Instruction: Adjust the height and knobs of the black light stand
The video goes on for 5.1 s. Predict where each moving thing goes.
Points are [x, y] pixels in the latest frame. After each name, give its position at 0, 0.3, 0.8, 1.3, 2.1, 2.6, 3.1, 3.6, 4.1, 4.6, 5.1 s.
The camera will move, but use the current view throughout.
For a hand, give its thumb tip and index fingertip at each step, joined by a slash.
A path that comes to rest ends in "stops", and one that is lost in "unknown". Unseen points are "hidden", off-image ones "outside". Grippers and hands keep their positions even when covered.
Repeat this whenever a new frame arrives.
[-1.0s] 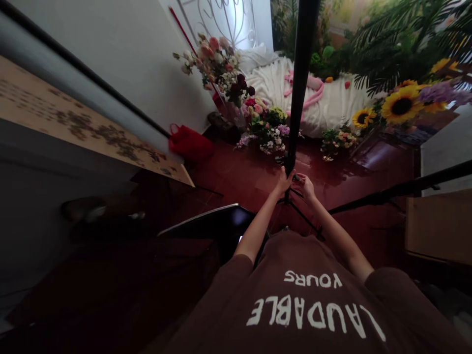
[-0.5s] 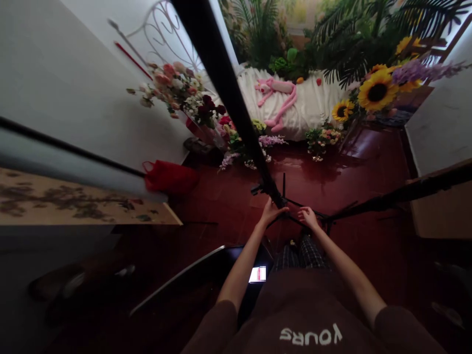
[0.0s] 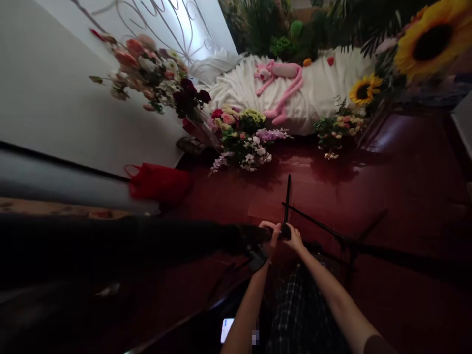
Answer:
black tripod light stand: [251, 239] [253, 248] [243, 260] [237, 258] [254, 237] [263, 245] [256, 282] [252, 281] stops
left hand: [277, 224]/[273, 230] [275, 222]/[273, 234] [267, 229]/[266, 243] [262, 225]/[259, 240] [268, 223]/[266, 237] [278, 235]/[276, 243] stops
right hand: [285, 242]/[287, 225] [287, 235]/[281, 224] [288, 229]/[277, 221] [284, 236]/[284, 220] unknown

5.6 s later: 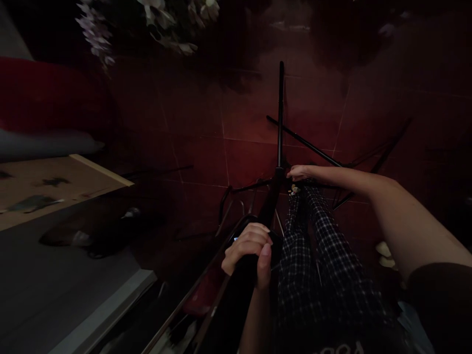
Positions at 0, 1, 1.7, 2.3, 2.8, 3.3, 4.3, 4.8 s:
black tripod light stand: [246, 265] [260, 231] [257, 223] [250, 232] [237, 262] [226, 311] [236, 346] [241, 254]
left hand: [269, 242]/[264, 258] [264, 243]/[260, 260] [267, 237]/[261, 255] [260, 264]/[253, 284] outside unknown
right hand: [285, 177]/[285, 180] [290, 182]/[291, 180] [288, 188]/[278, 168] [280, 182]/[270, 169] [283, 185]/[271, 172] [281, 194]/[266, 180] [298, 181]/[294, 172] [294, 177]/[293, 176]

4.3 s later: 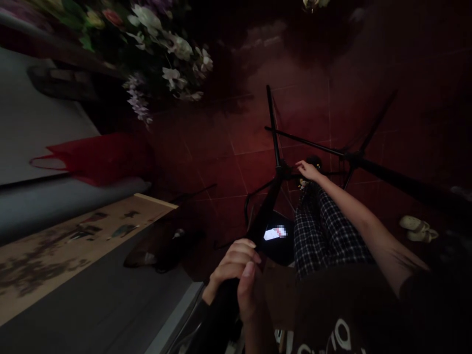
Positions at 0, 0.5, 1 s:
black tripod light stand: [255, 233] [261, 225] [264, 226]
left hand: [250, 263]/[247, 284] [264, 245]/[262, 261] [268, 244]/[265, 262]

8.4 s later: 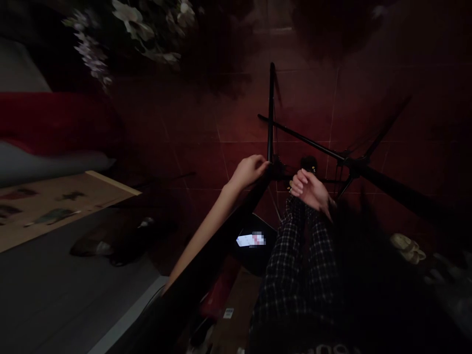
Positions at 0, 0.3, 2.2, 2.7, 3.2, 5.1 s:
left hand: [267, 165]/[265, 168] [287, 173]/[279, 167] unknown
right hand: [301, 168]/[304, 181] [300, 171]/[296, 172] unknown

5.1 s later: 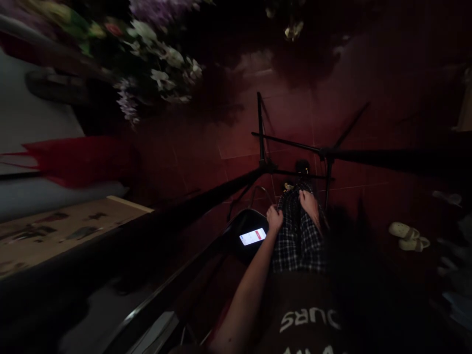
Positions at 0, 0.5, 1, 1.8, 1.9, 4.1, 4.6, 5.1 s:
black tripod light stand: [184, 211] [184, 211] [184, 211] [91, 49] [80, 34] hidden hidden hidden
left hand: [279, 211]/[277, 205] [270, 231]/[272, 229] unknown
right hand: [300, 193]/[300, 197] [298, 207]/[300, 208] [264, 253]/[273, 262] unknown

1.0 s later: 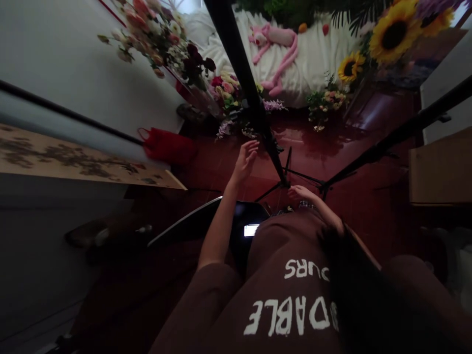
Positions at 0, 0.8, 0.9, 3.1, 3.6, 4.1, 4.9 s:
black tripod light stand: [267, 138] [262, 122] [263, 119] [259, 107] [266, 110] [266, 111] [267, 113]
left hand: [255, 153]/[255, 143] [275, 117]/[274, 130] [274, 116]/[274, 130] unknown
right hand: [289, 186]/[291, 191] [275, 138]/[277, 147] [274, 135]/[276, 146] [255, 114]/[262, 89] [277, 133]/[277, 150] [277, 140]/[280, 151] [282, 138]/[278, 157]

